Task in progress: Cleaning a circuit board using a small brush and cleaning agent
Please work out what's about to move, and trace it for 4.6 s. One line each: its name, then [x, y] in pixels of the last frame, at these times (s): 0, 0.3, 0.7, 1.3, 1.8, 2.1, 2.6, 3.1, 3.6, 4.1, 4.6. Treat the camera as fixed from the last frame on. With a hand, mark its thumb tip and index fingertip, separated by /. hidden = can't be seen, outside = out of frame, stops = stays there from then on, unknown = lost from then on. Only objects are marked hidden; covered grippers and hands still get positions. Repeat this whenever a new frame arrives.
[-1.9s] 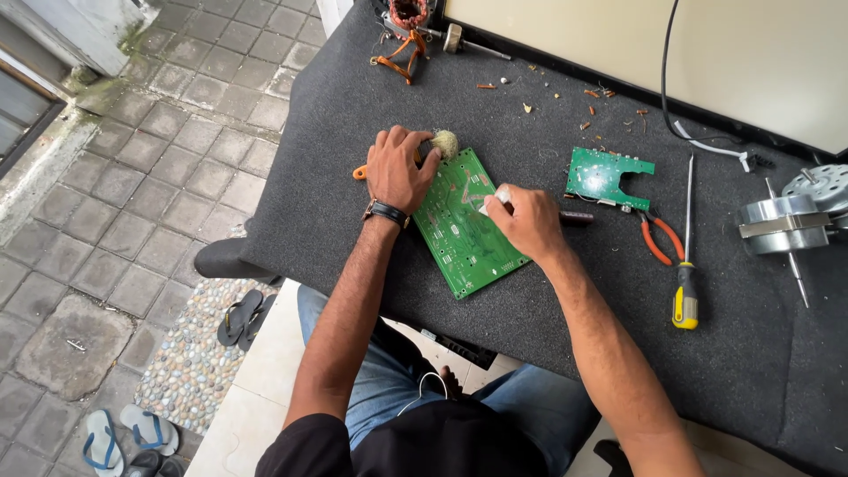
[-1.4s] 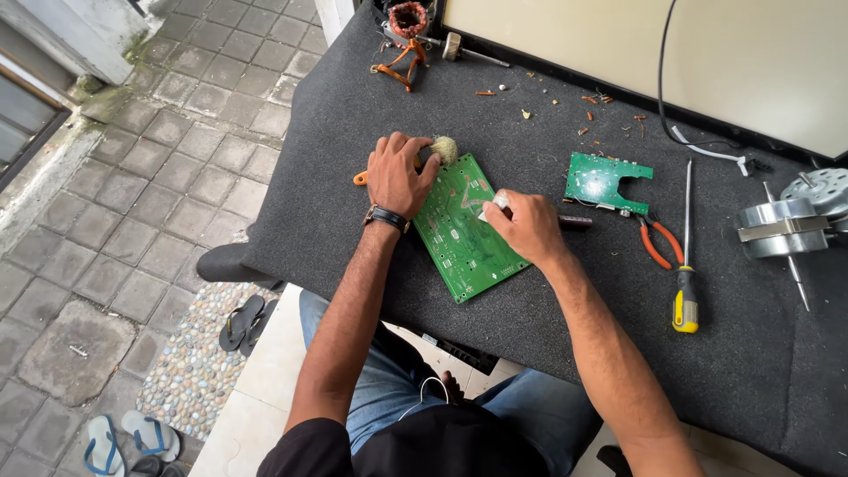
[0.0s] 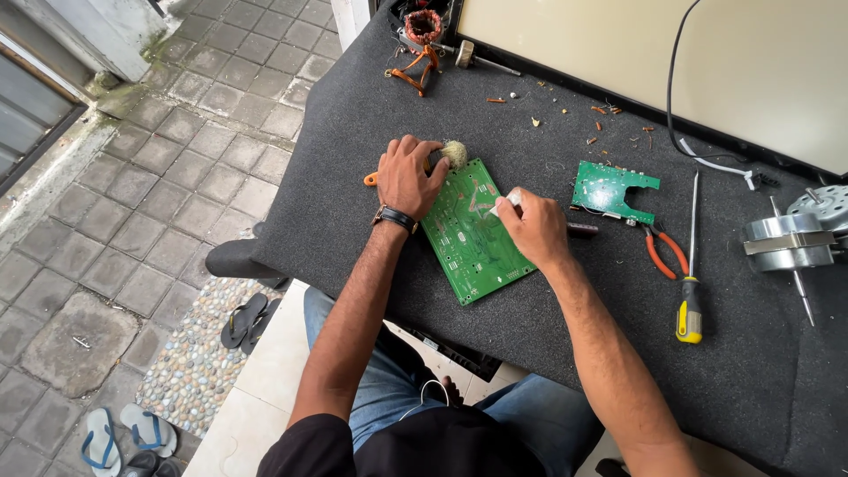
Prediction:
small brush with orange handle: [416, 166] [416, 165] [415, 165] [416, 165] [416, 165] [417, 165] [415, 164] [416, 165] [437, 186] [441, 215] [455, 226]
small blade scraper with white grip: [507, 201] [502, 208] [508, 201] [501, 210] [500, 210] [503, 208] [505, 206] [504, 209] [526, 195] [507, 237] [509, 232]
left hand: [447, 161]/[439, 149] [447, 161]/[439, 149] [448, 159]/[440, 149] [449, 160]/[440, 148] [448, 160]/[438, 148] [447, 160]/[439, 148] [447, 160]/[439, 148] [447, 161]/[441, 148] [468, 186]/[471, 182] [468, 207]/[466, 199] [480, 220]/[476, 215]
right hand: [500, 198]/[512, 214] [493, 205]/[508, 218] [501, 198]/[512, 213] [492, 209]/[507, 223] [491, 209]/[507, 221] [492, 207]/[507, 220] [493, 205]/[506, 219] [493, 207]/[507, 226] [518, 191]/[515, 212] [494, 243]/[501, 256] [492, 238]/[502, 255]

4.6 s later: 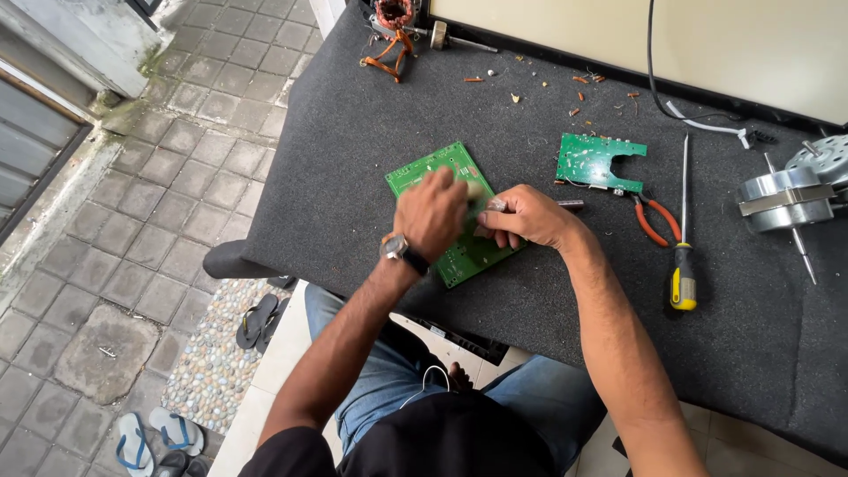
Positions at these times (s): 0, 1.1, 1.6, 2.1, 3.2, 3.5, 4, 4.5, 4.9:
small brush with orange handle: [439, 212] [378, 264] [368, 269] [359, 219] [444, 184] [457, 187] [454, 182] [409, 154] [408, 156]
small blade scraper with white grip: [492, 213] [493, 211] [492, 211] [492, 213] [492, 221] [492, 221] [491, 220] [502, 179] [497, 181]
left hand: [463, 203]/[458, 199] [375, 231]/[383, 209] [386, 235]/[401, 228] [384, 239]/[375, 200] [477, 182]/[478, 174] [479, 201]/[446, 219] [471, 187]/[455, 215] [428, 153]/[431, 173] [426, 154]/[430, 171]
right hand: [474, 220]/[487, 237] [480, 216]/[488, 231] [480, 216]/[487, 231] [479, 214]/[485, 230] [474, 224]/[489, 239] [471, 226]/[490, 242] [475, 226]/[490, 240] [489, 178]/[498, 198] [487, 181]/[502, 196]

